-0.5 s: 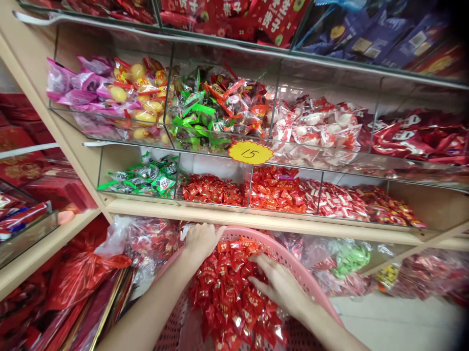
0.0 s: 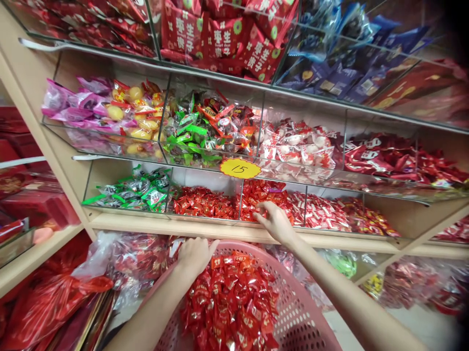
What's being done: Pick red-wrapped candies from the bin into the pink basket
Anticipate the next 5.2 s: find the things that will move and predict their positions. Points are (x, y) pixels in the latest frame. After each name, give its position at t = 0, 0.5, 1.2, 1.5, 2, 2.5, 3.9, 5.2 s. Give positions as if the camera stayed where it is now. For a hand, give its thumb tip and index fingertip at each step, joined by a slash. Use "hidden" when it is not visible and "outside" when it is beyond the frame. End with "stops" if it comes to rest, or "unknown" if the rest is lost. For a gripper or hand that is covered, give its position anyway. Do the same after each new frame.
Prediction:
pink perforated basket: (238, 314) (240, 317) (242, 325) (242, 327) (238, 321) (239, 313) (238, 329) (240, 322)
red-wrapped candy: hidden (248, 207) (263, 230) (272, 289) (262, 283) hidden hidden hidden
red-wrapped candy: hidden hidden hidden hidden hidden (257, 201) (256, 297) hidden
right hand: (256, 213)/(255, 209) (245, 214)/(249, 208) (273, 234)/(274, 241) (275, 289)/(276, 298) (263, 284)/(272, 296) (251, 203)/(254, 200) (260, 304)/(257, 299) (247, 209)/(255, 209)

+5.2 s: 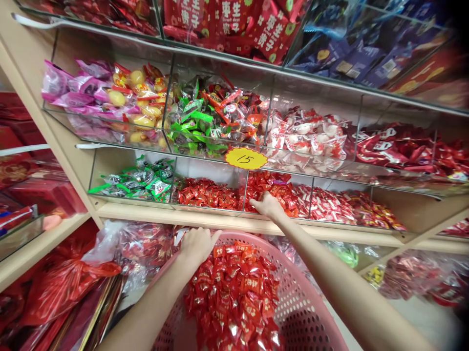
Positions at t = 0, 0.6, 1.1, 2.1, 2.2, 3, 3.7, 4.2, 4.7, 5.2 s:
red-wrapped candy: hidden (256, 201) (252, 245) hidden hidden hidden hidden hidden hidden hidden
red-wrapped candy: hidden hidden hidden hidden hidden (255, 197) (270, 252) hidden hidden hidden
red-wrapped candy: hidden hidden hidden hidden hidden hidden hidden hidden (263, 203) (251, 206)
right hand: (250, 201)/(259, 201) (253, 204)/(259, 200) (256, 250)/(253, 248) (255, 198)/(252, 191) (252, 199)/(250, 189) (255, 195)/(255, 197) (275, 254)/(274, 261) (267, 246)/(263, 250) (258, 209)/(264, 207) (253, 210)/(256, 208)

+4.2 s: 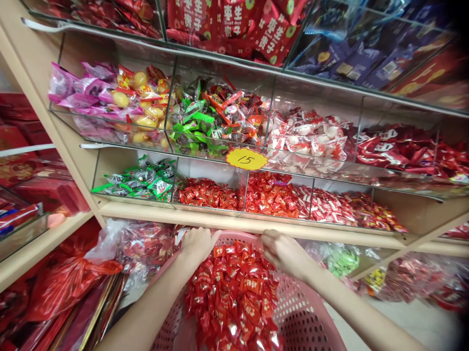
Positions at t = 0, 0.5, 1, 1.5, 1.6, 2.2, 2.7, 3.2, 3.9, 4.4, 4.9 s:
red-wrapped candy: hidden (263, 203) (251, 205) (220, 256) (219, 255) hidden hidden hidden hidden hidden hidden
red-wrapped candy: hidden hidden hidden hidden hidden hidden hidden (260, 200) (231, 237) (228, 239) hidden
right hand: (267, 246)/(263, 249) (258, 209)/(265, 207) (253, 210)/(256, 208) (219, 262)/(223, 262) (222, 259)/(224, 260) (251, 200)/(255, 213) (256, 201)/(259, 207) (259, 202)/(260, 205) (239, 237)/(237, 243) (233, 237)/(232, 242) (256, 205)/(255, 205)

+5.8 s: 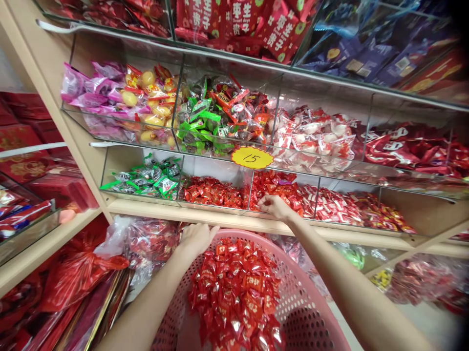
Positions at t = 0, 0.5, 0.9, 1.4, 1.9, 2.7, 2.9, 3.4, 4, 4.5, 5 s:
red-wrapped candy: (257, 203) (261, 201) (259, 217) (244, 246) (250, 242) hidden hidden hidden hidden hidden hidden
red-wrapped candy: hidden hidden hidden hidden hidden hidden hidden (272, 202) (280, 200) (241, 247) hidden
right hand: (258, 208)/(260, 207) (261, 203)/(263, 202) (266, 220)/(264, 217) (251, 248)/(245, 250) (256, 243)/(249, 243) (250, 202)/(256, 208) (253, 203)/(256, 208) (271, 202)/(277, 210) (280, 197)/(280, 205) (245, 244)/(244, 254) (256, 218)/(254, 223)

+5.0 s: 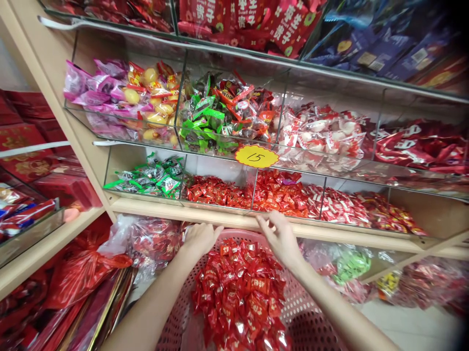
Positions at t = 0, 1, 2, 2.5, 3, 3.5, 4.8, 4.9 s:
red-wrapped candy: hidden (269, 199) (240, 233) (239, 238) hidden hidden hidden hidden
right hand: (260, 218)/(258, 224) (265, 199)/(271, 208) (243, 231)/(239, 230) (244, 235)/(241, 238) (263, 200)/(264, 203) (250, 207)/(257, 205) (281, 266)/(276, 269) (280, 269)/(274, 272)

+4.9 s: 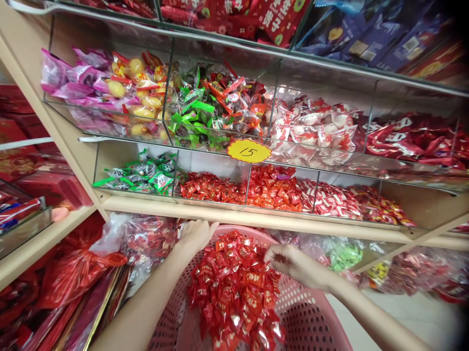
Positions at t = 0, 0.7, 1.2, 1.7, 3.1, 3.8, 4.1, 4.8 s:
pink perforated basket: (246, 303) (245, 299) (240, 283) (235, 271) (240, 271) (243, 269) (242, 269) (244, 280)
purple-wrapped candy: (284, 176) (284, 176) hidden hidden hidden hidden (280, 189) (287, 190)
right hand: (272, 263)/(266, 266) (268, 226)/(268, 230) (275, 176)/(279, 170) (260, 167)/(267, 169) (241, 173)/(243, 171) (279, 186)/(273, 182) (287, 190)/(284, 187) (290, 193)/(290, 188)

